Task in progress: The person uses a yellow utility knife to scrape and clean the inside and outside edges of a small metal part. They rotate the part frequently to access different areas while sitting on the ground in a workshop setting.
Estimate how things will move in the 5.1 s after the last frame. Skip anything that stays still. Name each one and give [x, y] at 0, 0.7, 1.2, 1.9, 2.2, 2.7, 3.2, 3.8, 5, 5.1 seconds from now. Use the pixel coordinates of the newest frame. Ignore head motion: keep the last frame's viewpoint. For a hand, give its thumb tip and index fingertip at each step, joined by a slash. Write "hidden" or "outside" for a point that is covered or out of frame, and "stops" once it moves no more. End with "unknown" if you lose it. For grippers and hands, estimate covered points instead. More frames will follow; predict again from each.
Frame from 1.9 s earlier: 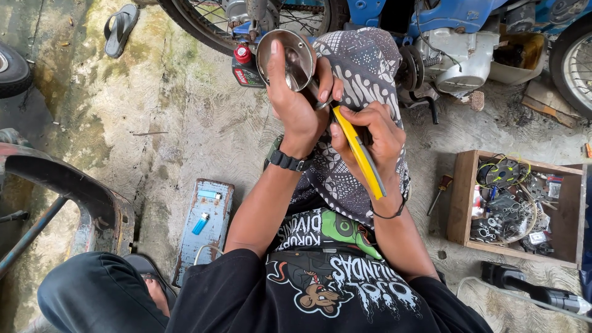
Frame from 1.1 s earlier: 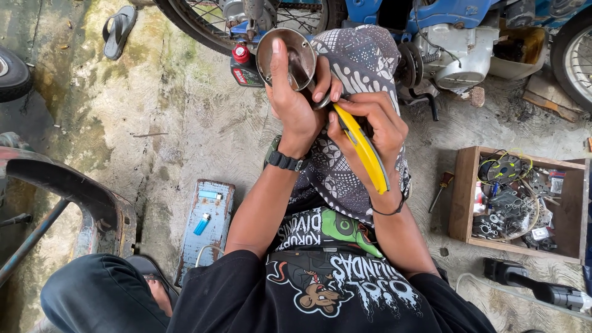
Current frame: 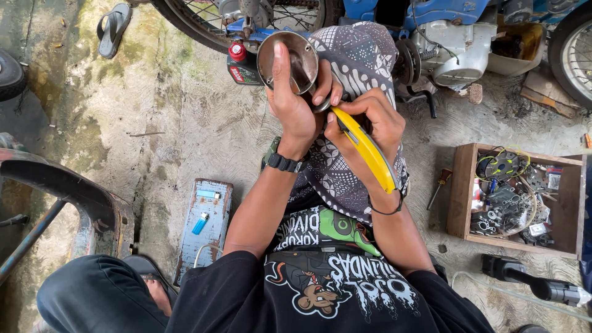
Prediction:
cup-shaped metal part with flanged pipe: [292, 68] [290, 72] [289, 74] [287, 76] [286, 78] stops
left hand: [282, 48]/[312, 81] [274, 52]/[307, 89] [271, 57]/[316, 61] [272, 58]/[305, 79] [271, 60]/[303, 80] [269, 62]/[303, 81] [267, 64]/[301, 81] [265, 64]/[294, 73] [266, 64]/[290, 59] [266, 64]/[290, 62]

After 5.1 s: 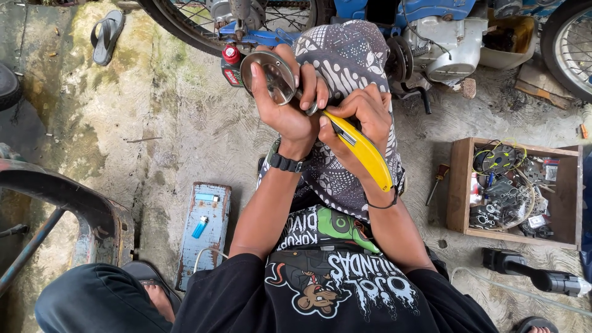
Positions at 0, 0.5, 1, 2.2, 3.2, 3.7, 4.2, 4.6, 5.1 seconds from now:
left hand: [255, 65]/[280, 62] [256, 64]/[293, 82] [257, 58]/[297, 68] [258, 58]/[300, 60] [258, 59]/[300, 59] [260, 58]/[298, 70] [259, 59]/[294, 79] stops

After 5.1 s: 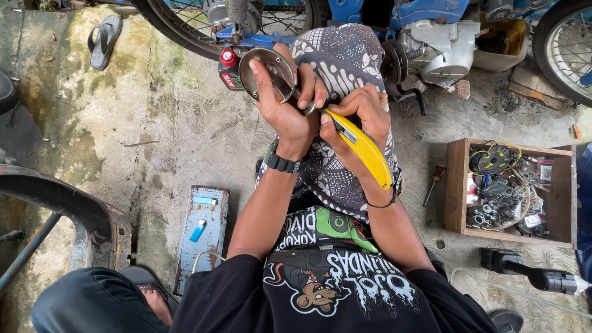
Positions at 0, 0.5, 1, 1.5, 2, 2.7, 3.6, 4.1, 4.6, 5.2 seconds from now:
left hand: [255, 63]/[292, 81] [255, 62]/[297, 66] [259, 62]/[299, 66] [256, 63]/[297, 56] [256, 62]/[297, 69] [256, 63]/[295, 65] [257, 54]/[294, 88] [260, 50]/[294, 86] [264, 51]/[291, 88] [260, 55]/[300, 63]

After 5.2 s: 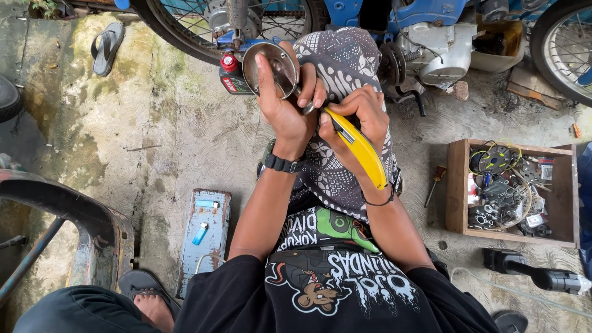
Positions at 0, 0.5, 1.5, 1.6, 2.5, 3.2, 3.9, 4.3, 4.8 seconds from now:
cup-shaped metal part with flanged pipe: [276, 76] [273, 76] [256, 106] [255, 96] [257, 59] [244, 102] [263, 102] stops
yellow utility knife: [359, 146] [359, 144] [390, 163] [388, 177] [350, 144] [341, 164] [352, 157] stops
left hand: [260, 59]/[299, 66] [256, 57]/[293, 76] [230, 84]/[266, 86] [229, 75]/[268, 87] [260, 48]/[278, 65] [240, 88]/[242, 71] [248, 86]/[265, 59] [250, 89]/[265, 58] [250, 88]/[263, 69]
right hand: [322, 111]/[335, 117] [321, 114]/[333, 117] [361, 135]/[376, 127] [352, 150]/[372, 136] [311, 114]/[327, 110] [302, 160]/[303, 142] [317, 137]/[332, 135] stops

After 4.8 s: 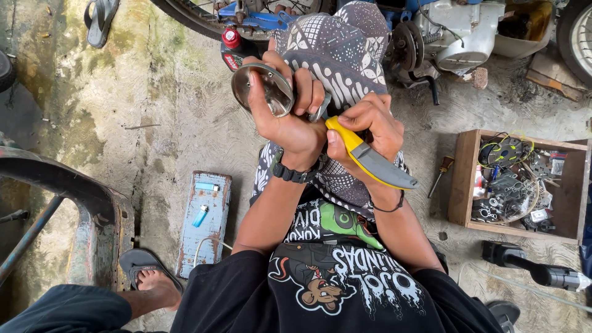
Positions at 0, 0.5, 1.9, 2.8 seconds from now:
left hand: [253, 74]/[269, 52] [254, 74]/[268, 59] [256, 74]/[271, 47] [261, 64]/[289, 50]

